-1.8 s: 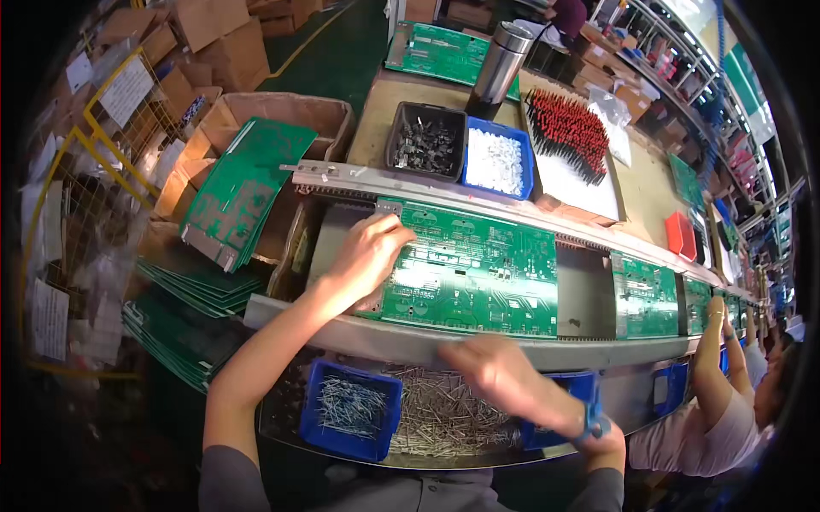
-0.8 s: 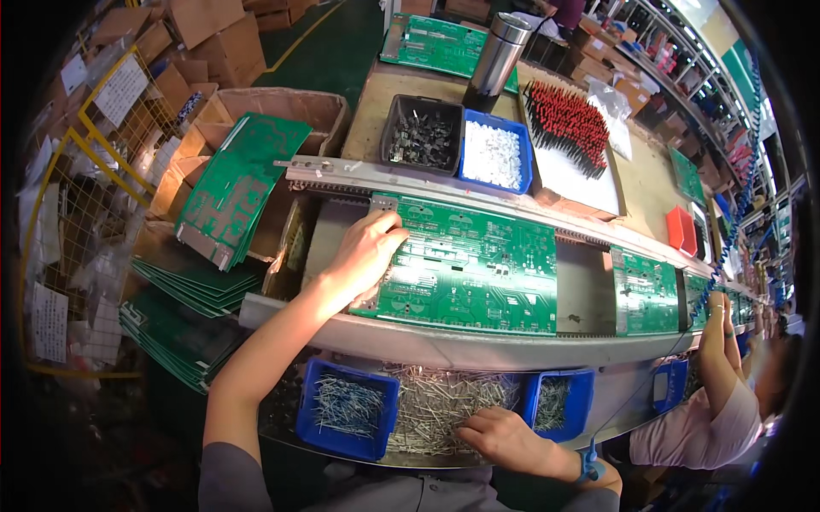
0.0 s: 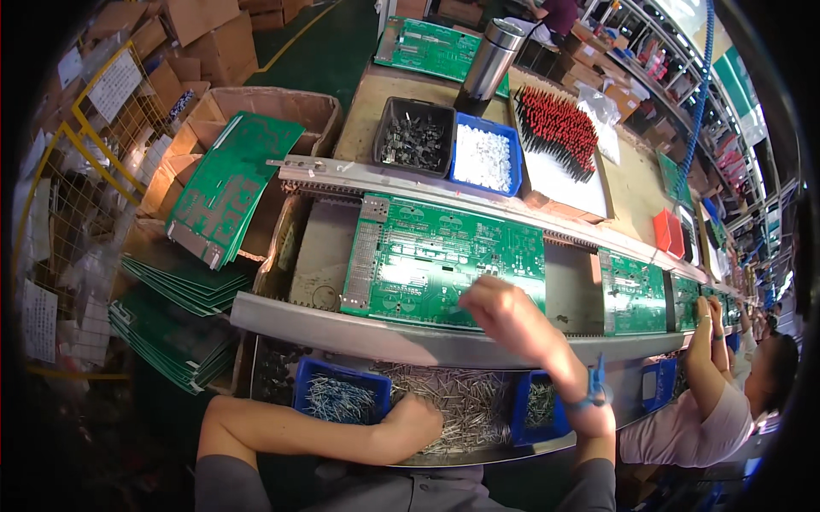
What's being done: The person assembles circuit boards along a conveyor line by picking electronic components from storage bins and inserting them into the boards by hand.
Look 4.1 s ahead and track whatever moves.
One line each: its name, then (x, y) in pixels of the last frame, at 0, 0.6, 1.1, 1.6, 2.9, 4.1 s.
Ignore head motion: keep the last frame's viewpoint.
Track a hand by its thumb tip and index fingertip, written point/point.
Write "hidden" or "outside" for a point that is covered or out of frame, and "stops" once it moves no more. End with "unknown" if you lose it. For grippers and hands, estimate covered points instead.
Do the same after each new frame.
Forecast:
small wire-lead component: (461, 305) (449, 249) hidden hidden hidden hidden
left hand: (422, 425)/(423, 419) (426, 425)/(423, 424) (422, 426)/(427, 420) (395, 254)/(401, 250) (402, 293)/(406, 283) (417, 424)/(414, 420)
right hand: (472, 307)/(466, 305) (463, 250)/(454, 246) (484, 269)/(469, 252) (451, 434)/(443, 427) (452, 432)/(436, 425) (441, 246)/(431, 244)

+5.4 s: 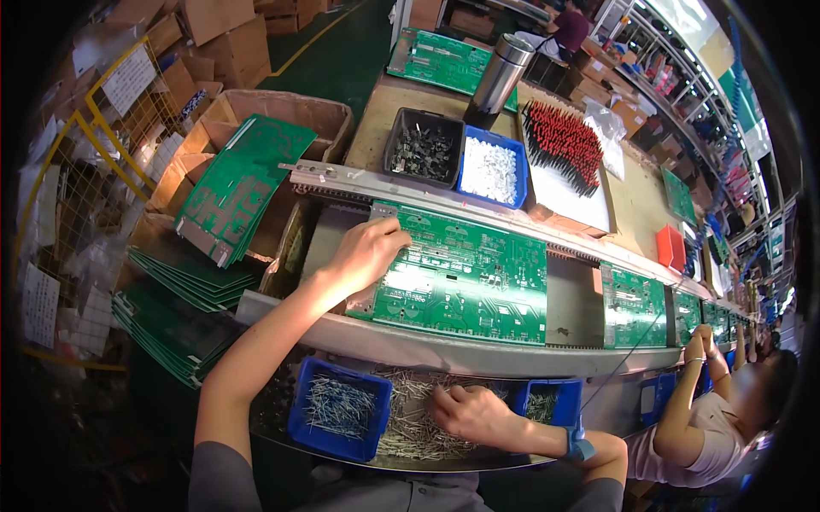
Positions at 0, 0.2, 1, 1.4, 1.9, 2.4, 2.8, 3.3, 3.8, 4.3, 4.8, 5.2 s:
blue axial resistor: hidden hidden hidden hidden hidden hidden hidden hidden hidden hidden (350, 414) (485, 245)
left hand: (397, 248)/(402, 242) (397, 249)/(402, 244) (383, 274)/(396, 248) (399, 330)/(407, 318) (418, 437)/(416, 429) (423, 438)/(417, 434) (430, 438)/(425, 435) (383, 277)/(387, 271) (390, 283)/(397, 279) (382, 287)/(390, 281) (380, 305)/(390, 296) (342, 437)/(351, 417)
right hand: (449, 413)/(445, 405) (450, 407)/(445, 399) (451, 430)/(435, 418) (475, 414)/(457, 404) (423, 288)/(416, 284) (409, 281)/(406, 276) (426, 292)/(411, 278) (381, 426)/(378, 417) (340, 432)/(345, 428) (343, 441)/(344, 433) (377, 419)/(358, 411) (487, 255)/(484, 243)

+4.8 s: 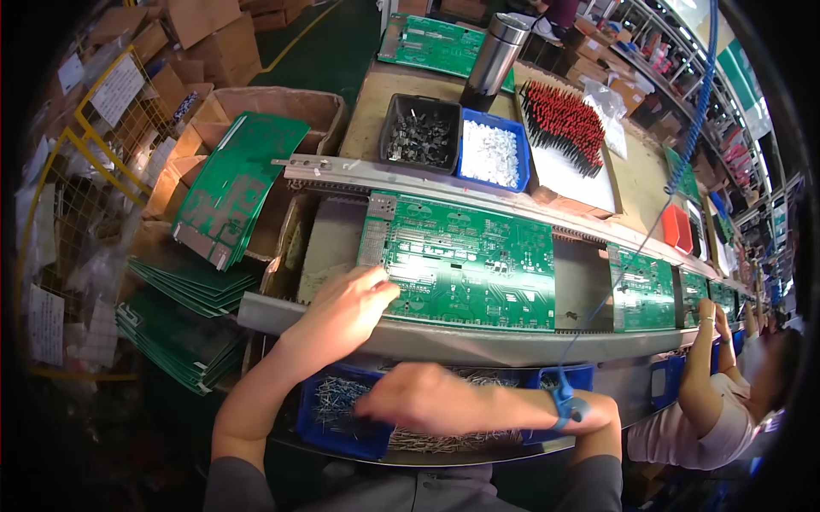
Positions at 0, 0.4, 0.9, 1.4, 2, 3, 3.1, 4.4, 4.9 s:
blue axial resistor: (357, 412) (485, 230) (479, 225) (479, 224) (478, 231) (461, 277) (458, 282) (462, 289) (462, 290)
blue axial resistor: hidden hidden hidden hidden (362, 412) (420, 233) (413, 228) (401, 208) (402, 209)
left hand: (381, 299)/(390, 288) (352, 434)/(360, 414) (352, 427)/(360, 419) (358, 423)/(358, 415) (354, 416)/(355, 412) (417, 242)/(418, 237) (409, 235)/(410, 230) (391, 209)/(396, 203) (395, 209)/(396, 202)
right hand: (385, 416)/(365, 409) (488, 240)/(483, 228) (483, 229)/(481, 221) (482, 227)/(480, 220) (482, 232)/(481, 226) (467, 273)/(470, 269) (465, 282)/(469, 277) (470, 293)/(470, 291) (468, 293)/(468, 290)

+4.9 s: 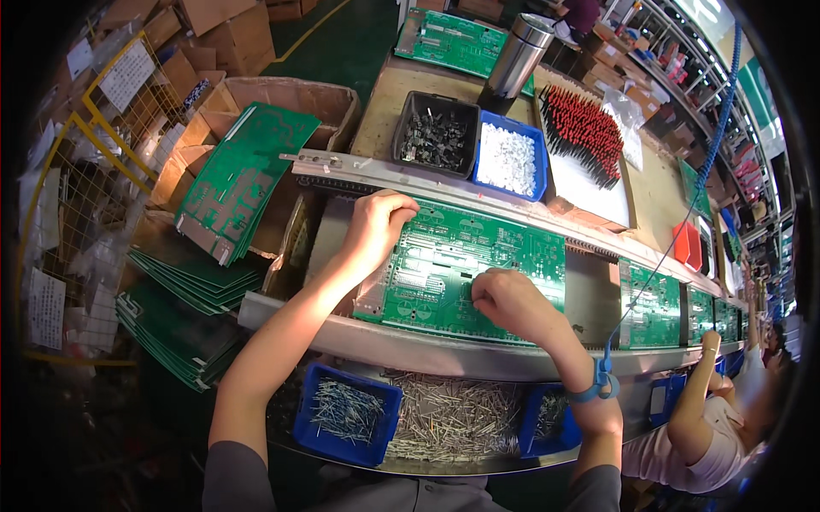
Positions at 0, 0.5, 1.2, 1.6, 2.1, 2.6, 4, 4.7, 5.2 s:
blue axial resistor: (474, 300) (476, 285) (472, 227) (459, 220) (458, 228) (455, 230) hidden hidden hidden
blue axial resistor: (418, 211) (414, 220) (415, 227) hidden hidden hidden hidden hidden hidden
left hand: (410, 211)/(413, 204) (408, 219)/(410, 214) (408, 226)/(410, 221) (408, 239)/(412, 225) (349, 437)/(360, 427) (360, 436)/(367, 429) (450, 219)/(452, 213) (452, 225)/(452, 220) (452, 230)/(451, 225)
right hand: (480, 303)/(481, 300) (484, 288)/(480, 281) (477, 232)/(473, 221) (463, 225)/(463, 218) (462, 229)/(463, 223) (459, 229)/(460, 225) (339, 430)/(344, 427) (338, 437)/(342, 432) (338, 442)/(344, 434)

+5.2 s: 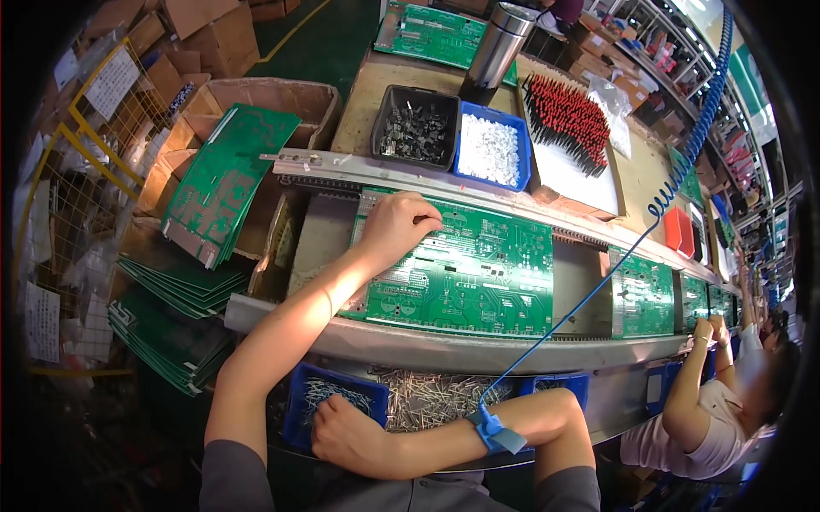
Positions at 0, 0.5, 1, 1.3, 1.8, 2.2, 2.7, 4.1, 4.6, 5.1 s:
blue axial resistor: hidden hidden (415, 377) (447, 300) (430, 279) (429, 279) (429, 285) hidden hidden hidden
blue axial resistor: hidden hidden hidden hidden hidden hidden (366, 419) (373, 348) (385, 276) (385, 274)
left hand: (436, 223)/(435, 218) (435, 233)/(432, 227) (405, 281)/(403, 272) (346, 440)/(356, 425) (347, 438)/(356, 434) (357, 434)/(360, 425) (352, 431)/(360, 423) (353, 351)/(367, 344) (370, 276)/(378, 273) (372, 277)/(379, 272)
right hand: (330, 441)/(336, 433) (333, 444)/(339, 437) (436, 386)/(424, 381) (458, 310)/(449, 299) (438, 284)/(434, 278) (437, 283)/(433, 276) (438, 289)/(433, 283) (544, 423)/(544, 406) (543, 422)/(538, 413) (542, 419)/(545, 414)

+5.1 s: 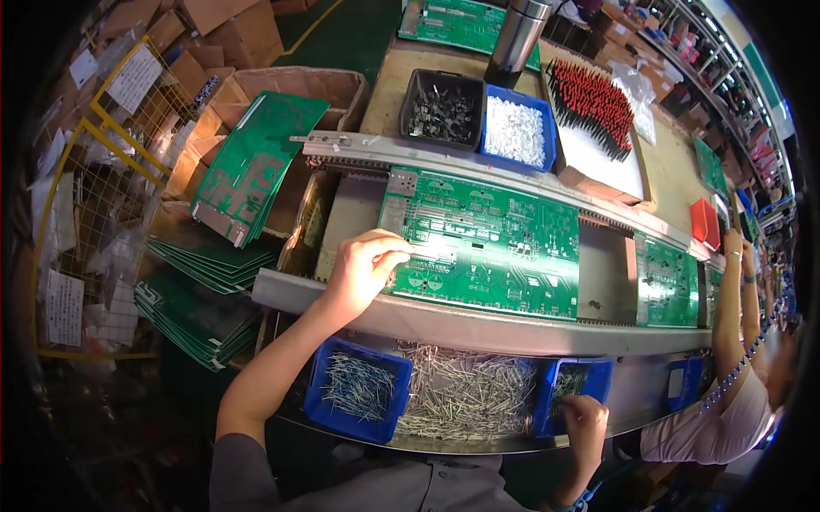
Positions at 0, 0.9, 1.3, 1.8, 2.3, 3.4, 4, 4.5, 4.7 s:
blue axial resistor: (413, 252) (409, 260) (409, 260) (407, 264) (459, 319) (452, 243) (418, 206) (417, 197) (409, 198)
small axial component: hidden (568, 404) (571, 404) (568, 403) (560, 390) (519, 223) (513, 221) (512, 218) (500, 220)
left hand: (399, 255)/(407, 250) (398, 259)/(403, 254) (400, 260)/(404, 257) (398, 265)/(404, 258) (443, 322)/(458, 309) (438, 244)/(445, 238) (413, 210)/(414, 206) (411, 203)/(414, 195) (408, 202)/(410, 196)
right hand: (564, 407)/(566, 402) (568, 410)/(569, 406) (575, 407)/(574, 403) (570, 410)/(574, 403) (560, 395)/(563, 386) (523, 225)/(520, 219) (520, 222)/(516, 219) (523, 222)/(516, 218) (510, 226)/(506, 222)

